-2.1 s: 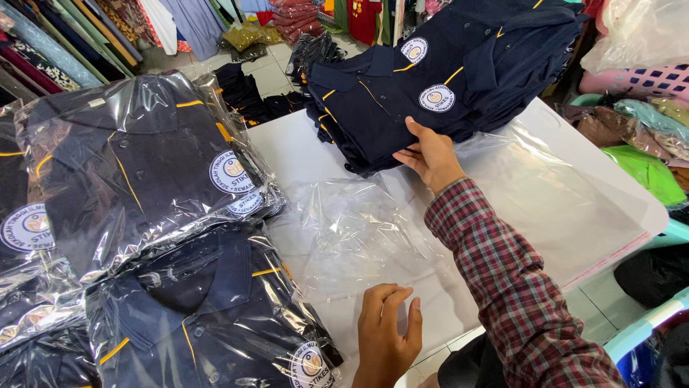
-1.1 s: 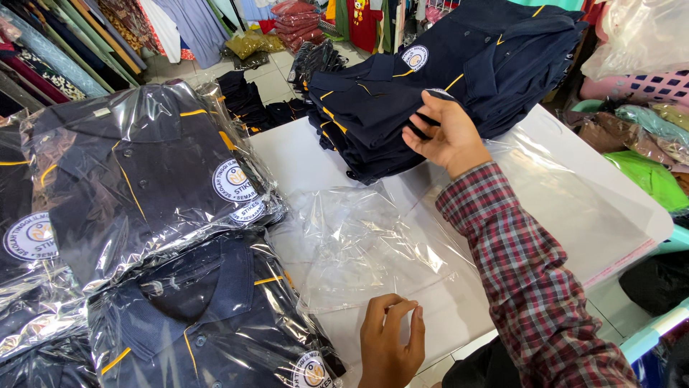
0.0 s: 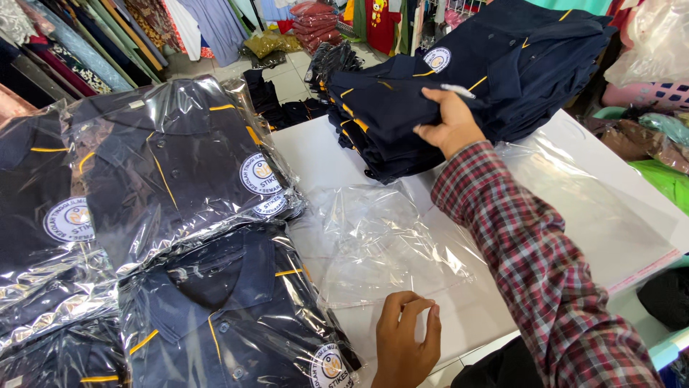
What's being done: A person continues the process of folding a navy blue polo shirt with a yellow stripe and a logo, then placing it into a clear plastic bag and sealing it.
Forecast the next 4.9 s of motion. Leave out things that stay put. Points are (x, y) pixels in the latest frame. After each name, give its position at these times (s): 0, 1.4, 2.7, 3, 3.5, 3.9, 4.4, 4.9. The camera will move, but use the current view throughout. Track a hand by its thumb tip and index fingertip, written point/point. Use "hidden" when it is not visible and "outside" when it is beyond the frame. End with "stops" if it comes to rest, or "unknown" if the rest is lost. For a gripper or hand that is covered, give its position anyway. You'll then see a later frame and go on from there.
folded navy polo shirt: (398, 102) (399, 109) (398, 72) (415, 74) (511, 206) (524, 273) (506, 296) (516, 295)
left hand: (432, 309)/(433, 304) (434, 308)/(433, 305) (442, 312)/(436, 305) (458, 332)/(455, 331) (410, 234)/(460, 234) (488, 254)/(469, 244) (474, 281)/(466, 265) (501, 284)/(473, 262)
right hand: (419, 92)/(420, 86) (421, 110)/(424, 107) (439, 63)/(432, 63) (473, 64)/(464, 65) (606, 212)/(583, 221) (560, 320)/(575, 284) (617, 272)/(545, 272) (527, 300)/(549, 269)

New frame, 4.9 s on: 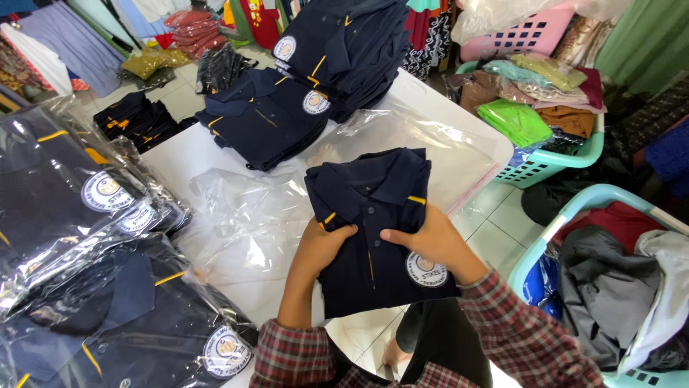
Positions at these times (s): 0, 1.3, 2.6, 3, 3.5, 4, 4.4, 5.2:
folded navy polo shirt: (377, 232) (408, 228) (416, 224) (445, 221) (467, 233) (372, 268) (399, 234) (373, 228)
clear plastic bag: (248, 221) (248, 221) (281, 189) (302, 165) (334, 179) (349, 170) (345, 161) (323, 171)
left hand: (363, 226)/(346, 216) (396, 257)/(376, 233) (258, 177)/(261, 172) (279, 223)/(269, 227) (277, 199)/(275, 193) (299, 220)/(302, 217) (322, 228)/(321, 225) (345, 244)/(343, 240)
right hand: (375, 231)/(396, 203) (381, 253)/(388, 214) (390, 242)/(400, 212) (423, 237)/(434, 202) (454, 277)/(453, 256) (398, 306)/(365, 252) (384, 255)/(391, 228) (352, 261)/(384, 199)

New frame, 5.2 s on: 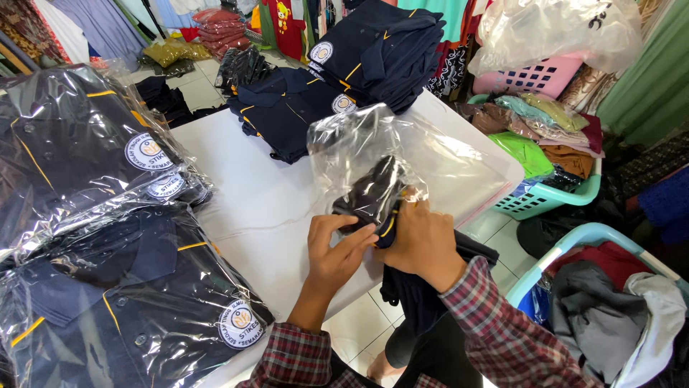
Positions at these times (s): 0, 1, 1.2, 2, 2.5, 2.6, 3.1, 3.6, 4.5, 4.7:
folded navy polo shirt: (393, 226) (377, 207) (378, 215) (389, 208) (389, 214) (388, 213) (385, 210) (373, 214) (379, 216) (374, 211)
clear plastic bag: (361, 162) (356, 155) (358, 159) (371, 162) (371, 172) (370, 172) (370, 173) (369, 174) (370, 172) (361, 166)
left hand: (374, 232)/(373, 227) (359, 220)/(362, 213) (354, 217)/(358, 214) (372, 225)/(377, 224) (370, 240)/(372, 240) (371, 242)/(373, 242) (423, 258)/(417, 227) (430, 204)/(420, 178) (318, 224)/(323, 184) (314, 208)/(320, 184)
right hand: (370, 255)/(406, 200) (346, 198)/(398, 180) (375, 193)/(407, 164) (363, 258)/(365, 231) (453, 199)/(451, 175) (438, 196)/(427, 177) (433, 184)/(434, 185) (440, 196)/(436, 190) (424, 200)/(423, 191) (417, 182)/(418, 179)

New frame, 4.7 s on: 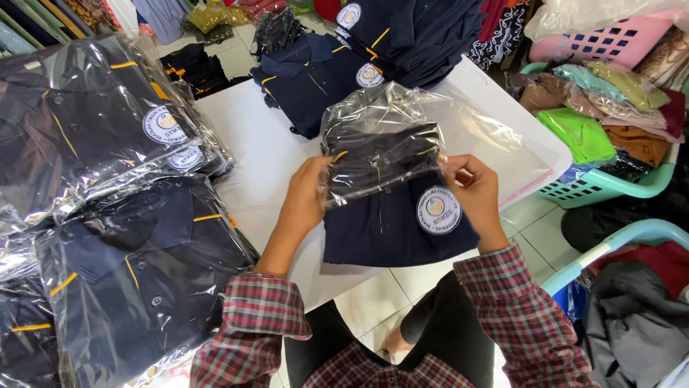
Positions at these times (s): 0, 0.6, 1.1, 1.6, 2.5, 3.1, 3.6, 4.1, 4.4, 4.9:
folded navy polo shirt: (393, 194) (356, 112) (349, 136) (350, 159) (335, 170) (345, 171) (357, 166) (356, 168) (353, 164) (333, 200)
clear plastic bag: (382, 145) (352, 159) (353, 176) (354, 192) (347, 203) (349, 202) (358, 195) (356, 182) (353, 158) (332, 188)
left hand: (330, 186)/(337, 162) (262, 149)/(278, 156) (275, 160)/(278, 158) (277, 184)/(288, 170) (300, 211)/(307, 187) (282, 209)/(238, 118) (274, 195)/(274, 161) (270, 173)/(273, 166) (241, 160)/(243, 153) (213, 157)/(214, 155)
right hand: (443, 166)/(444, 162) (430, 88)/(431, 84) (432, 93)/(433, 66) (397, 141)/(391, 102) (342, 159)/(346, 109) (385, 162)/(380, 113) (434, 132)/(441, 114) (431, 123)/(434, 118) (451, 94)/(457, 77) (425, 109)/(411, 103)

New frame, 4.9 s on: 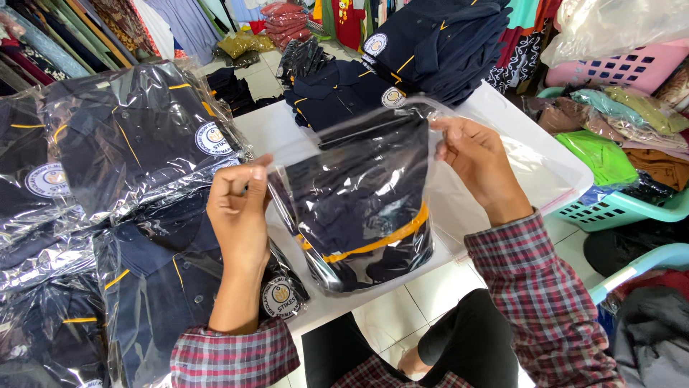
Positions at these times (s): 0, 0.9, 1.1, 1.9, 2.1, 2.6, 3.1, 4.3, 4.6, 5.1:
folded navy polo shirt: (361, 210) (354, 196) (349, 182) (372, 237) (374, 236) (381, 238) (385, 238) stops
clear plastic bag: (361, 199) (354, 185) (349, 177) (372, 230) (374, 229) (381, 233) (385, 234) stops
left hand: (258, 168)/(258, 167) (254, 171)/(234, 185) (254, 166)/(234, 179) (291, 168)/(278, 168) (290, 161)/(273, 163) (420, 156)/(422, 156) (422, 156)/(427, 149) (430, 151)/(436, 147) (429, 157)/(434, 151) (433, 150)/(429, 153)
right hand: (447, 130)/(434, 124) (424, 100)/(429, 113) (433, 102)/(445, 107) (416, 152)/(411, 153) (418, 152)/(412, 151) (428, 157)/(422, 155) (424, 156)/(422, 155) (435, 152)/(429, 152) (434, 157)/(429, 155) (432, 160)/(426, 159)

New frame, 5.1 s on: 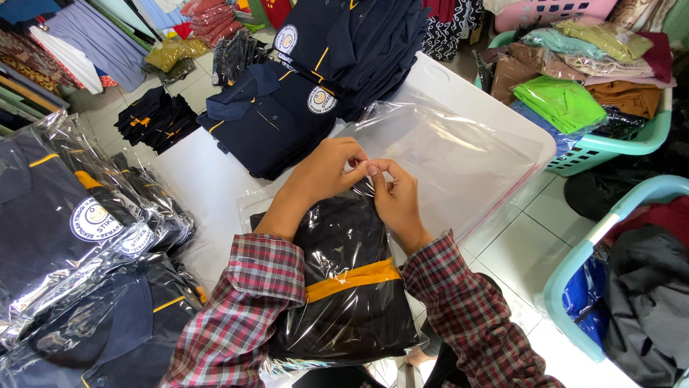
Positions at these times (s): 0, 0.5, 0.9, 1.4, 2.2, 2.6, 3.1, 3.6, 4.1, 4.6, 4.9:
left hand: (368, 162)/(364, 165) (310, 136)/(315, 136) (318, 175)/(318, 172) (273, 154)/(274, 151) (253, 180)/(254, 175) (206, 195)/(202, 192) (227, 205)/(226, 207) (229, 177)/(231, 192) (257, 202)/(255, 197) (252, 198)/(260, 198) (253, 200)/(262, 199)
right hand: (373, 168)/(367, 168) (384, 161)/(379, 160) (384, 161)/(379, 160) (384, 162)/(380, 160) (386, 161)/(381, 160) (386, 162)/(382, 161) (385, 162)/(380, 161) (386, 162)/(380, 160) (384, 164)/(381, 159) (379, 177)/(386, 163) (384, 171)/(385, 163)

